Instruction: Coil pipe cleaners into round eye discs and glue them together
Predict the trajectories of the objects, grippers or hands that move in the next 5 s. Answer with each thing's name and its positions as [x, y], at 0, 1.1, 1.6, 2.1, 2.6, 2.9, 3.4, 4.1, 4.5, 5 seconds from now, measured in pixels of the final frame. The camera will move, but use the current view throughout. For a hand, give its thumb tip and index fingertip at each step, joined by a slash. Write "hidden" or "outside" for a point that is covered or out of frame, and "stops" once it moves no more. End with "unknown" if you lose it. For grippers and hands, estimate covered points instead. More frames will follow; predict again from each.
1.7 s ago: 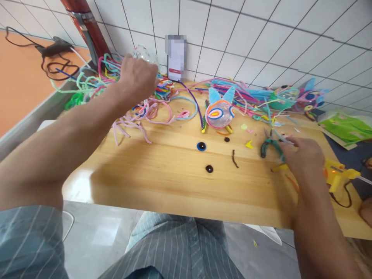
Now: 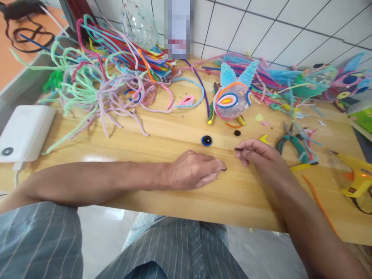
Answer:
black round eye disc: [224, 168] [222, 153] [222, 150] [222, 155] [223, 153] [220, 152] [221, 153] [221, 155] [219, 157] [218, 153]
short black pipe cleaner: [239, 150] [229, 153] [233, 150] [227, 152] [227, 152] [229, 149] [224, 152] [223, 154] [222, 156] [228, 150]
left hand: [219, 174]/[221, 171] [226, 157]/[218, 156] [227, 152]/[216, 153] [224, 157]/[216, 151] [226, 155]/[219, 153] [222, 151]/[217, 153] [223, 153]/[216, 152] [222, 156]/[218, 156] [222, 158]/[218, 158] [220, 152]/[215, 153]
right hand: [239, 151]/[235, 150] [224, 155]/[226, 158] [234, 149]/[232, 150] [229, 153]/[228, 154] [228, 151]/[228, 150] [229, 150]/[230, 148] [226, 152]/[226, 153] [224, 154]/[224, 156] [223, 156]/[222, 157] [229, 151]/[226, 152]

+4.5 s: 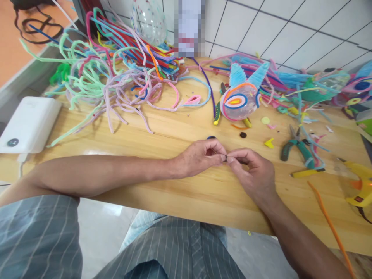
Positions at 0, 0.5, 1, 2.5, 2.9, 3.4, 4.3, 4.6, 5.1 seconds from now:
black round eye disc: [226, 159] [225, 155] [224, 152] [226, 156] [226, 153] [227, 153] [229, 153] stops
short black pipe cleaner: [228, 157] [235, 152] [229, 154] [231, 160] [229, 157] [228, 155] [232, 157] stops
left hand: [228, 160]/[224, 160] [227, 154]/[221, 154] [226, 150]/[222, 151] [228, 155]/[226, 154] [226, 150]/[223, 153] [229, 150]/[224, 154] [231, 155]/[235, 148] [230, 159]/[237, 150] [232, 154]/[232, 155]
right hand: [229, 157]/[228, 159] [236, 153]/[232, 154] [230, 154]/[229, 155] [226, 157]/[230, 160] [228, 156]/[229, 157] [227, 154]/[229, 155] [230, 155]/[233, 159] stops

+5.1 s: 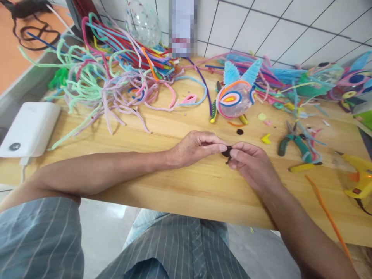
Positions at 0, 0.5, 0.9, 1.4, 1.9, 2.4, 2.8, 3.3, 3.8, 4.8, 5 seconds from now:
black round eye disc: [227, 151] [226, 152] [227, 146] [229, 148] [231, 153] [229, 150] [228, 149] [228, 148] [224, 152] [222, 160] [221, 161]
short black pipe cleaner: [229, 153] [229, 153] [229, 148] [231, 147] [232, 152] [228, 152] [230, 147] [230, 147] [226, 151] [223, 159] [223, 161]
left hand: [228, 150]/[229, 151] [228, 155]/[220, 153] [228, 149]/[220, 148] [229, 152]/[222, 150] [223, 155]/[226, 156] [223, 158]/[228, 156] [227, 153]/[223, 155] [228, 150]/[224, 150] [224, 153]/[217, 156] [220, 158]/[219, 162] [220, 161]/[218, 164]
right hand: [228, 151]/[229, 153] [227, 153]/[229, 153] [228, 152]/[230, 151] [227, 149]/[229, 149] [227, 153]/[231, 151] [229, 152]/[231, 147] [230, 150]/[233, 147] [228, 150]/[232, 148] [226, 153]/[228, 149] [225, 159]/[224, 158] [225, 160]/[222, 160]

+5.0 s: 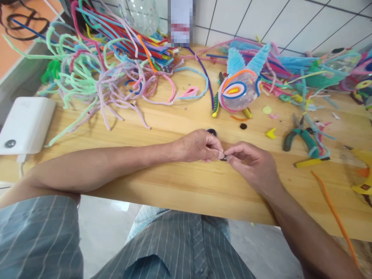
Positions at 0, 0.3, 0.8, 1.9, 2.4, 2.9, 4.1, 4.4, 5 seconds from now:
black round eye disc: [224, 157] [224, 158] [227, 145] [226, 153] [224, 157] [226, 148] [229, 146] stops
short black pipe cleaner: [225, 157] [225, 157] [230, 146] [227, 153] [225, 156] [229, 148] [232, 145] stops
left hand: [223, 157]/[220, 160] [223, 156]/[220, 160] [224, 146]/[220, 147] [224, 154]/[221, 157] [223, 158]/[217, 159] [225, 151]/[219, 152] [226, 148]/[219, 150] [225, 146]/[222, 150] [226, 150]/[223, 153]
right hand: [228, 156]/[225, 156] [227, 156]/[224, 155] [232, 145]/[233, 143] [229, 154]/[226, 151] [228, 155]/[224, 153] [229, 149]/[230, 146] [233, 145]/[233, 143] [229, 146]/[232, 144] [227, 147]/[232, 145]

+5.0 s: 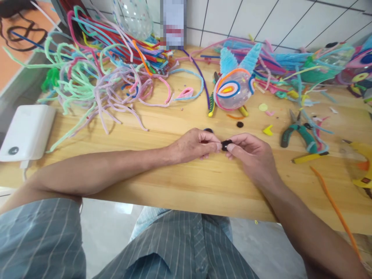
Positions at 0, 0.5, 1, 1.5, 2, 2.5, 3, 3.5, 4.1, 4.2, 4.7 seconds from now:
black round eye disc: [226, 145] [224, 143] [223, 145] [220, 155] [226, 148] [226, 144] [231, 151] [229, 153] [222, 152] stops
short black pipe cleaner: [228, 143] [227, 143] [225, 144] [222, 154] [228, 147] [229, 144] [233, 151] [230, 153] [224, 151] stops
left hand: [222, 148]/[220, 151] [216, 147]/[215, 148] [219, 149]/[216, 151] [213, 156]/[214, 162] [218, 152]/[218, 146] [229, 149]/[224, 143] [233, 156]/[227, 151] [228, 156]/[228, 155] [223, 156]/[225, 156] [225, 156]/[224, 155] [224, 151]/[217, 151]
right hand: [224, 145]/[228, 143] [237, 137]/[231, 134] [224, 147]/[227, 142] [223, 156]/[223, 154] [227, 150]/[230, 145] [227, 147]/[231, 143] [230, 153]/[236, 149] [227, 155]/[231, 151] [223, 153]/[226, 149] stops

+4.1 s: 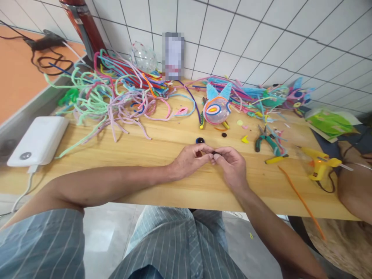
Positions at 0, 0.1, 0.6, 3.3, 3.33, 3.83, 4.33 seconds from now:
yellow hot glue gun: [321, 163] [321, 163] [321, 163] [247, 145] stops
right hand: [213, 154]/[215, 152] [214, 153]/[216, 152] [214, 155]/[215, 151] [244, 154]/[247, 161] [244, 153]/[246, 161] [243, 155]/[242, 159] [246, 152]/[247, 156]

